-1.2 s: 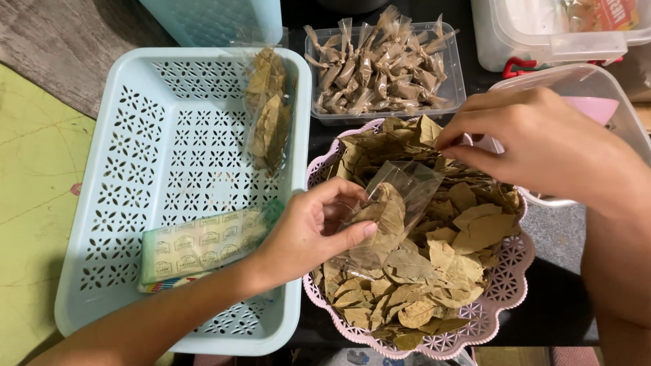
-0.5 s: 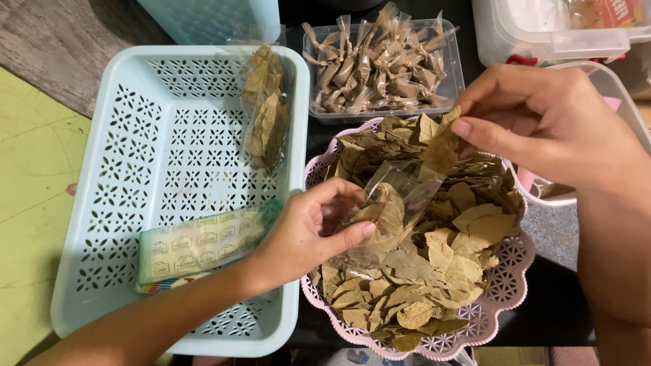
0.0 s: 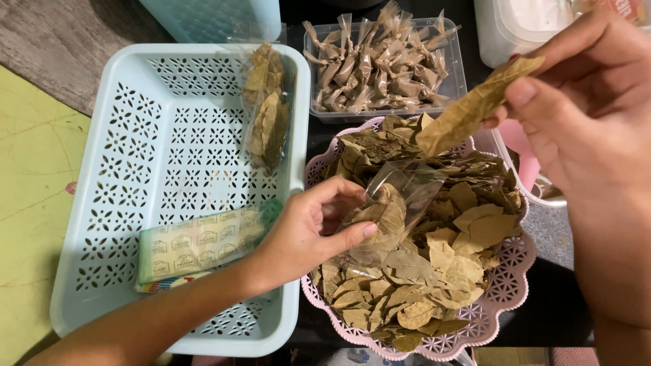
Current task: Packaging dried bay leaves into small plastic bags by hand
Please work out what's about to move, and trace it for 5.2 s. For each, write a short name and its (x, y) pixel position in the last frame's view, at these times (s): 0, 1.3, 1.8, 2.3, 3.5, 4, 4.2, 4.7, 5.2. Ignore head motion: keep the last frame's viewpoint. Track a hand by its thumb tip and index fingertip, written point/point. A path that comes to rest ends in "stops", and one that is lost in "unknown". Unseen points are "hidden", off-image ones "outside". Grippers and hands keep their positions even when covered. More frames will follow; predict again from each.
small clear plastic bag of bay leaves: (387, 216) (380, 223) (376, 214) (379, 209) (373, 206) (369, 228) (366, 238) (367, 231) (371, 225)
long dried bay leaf: (474, 105) (382, 183) (382, 181) (373, 187) (360, 195) hidden hidden hidden hidden
left hand: (371, 234)/(371, 212) (369, 226)/(369, 205) (365, 239)/(375, 192) (369, 229)/(367, 161) (364, 222)/(364, 171) (367, 227)/(372, 188) (363, 229)/(368, 197) (360, 216)/(365, 188) (361, 218)/(366, 181)
right hand: (508, 80)/(531, 71) (415, 162)/(418, 150) (416, 158)/(423, 145) (404, 164)/(409, 151) (398, 178)/(387, 158) (390, 211)/(373, 196) (390, 217)/(377, 202) (401, 215)/(391, 200) (402, 205)/(374, 171)

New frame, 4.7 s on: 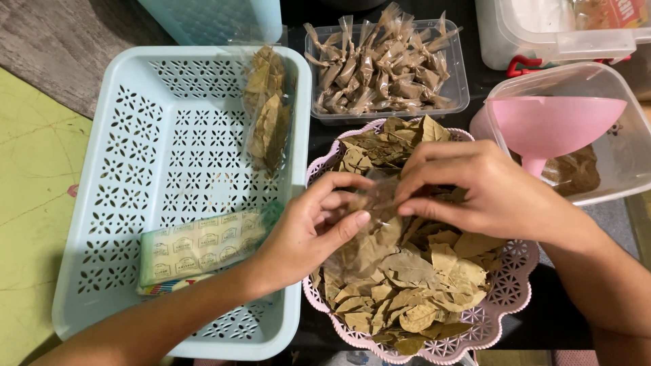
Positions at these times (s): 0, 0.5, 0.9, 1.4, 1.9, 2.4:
small clear plastic bag of bay leaves: (369, 234) (373, 227) (383, 221) (395, 216) (348, 187) (256, 146)
left hand: (362, 218)/(367, 190) (363, 221)/(368, 183) (358, 211)/(370, 183) (374, 231)/(382, 206) (324, 192)/(335, 177) (248, 143)/(253, 134)
right hand: (403, 217)/(393, 203) (404, 208)/(376, 173) (416, 189)/(399, 173) (427, 182)/(419, 167) (476, 151)/(436, 119) (422, 193)/(399, 174)

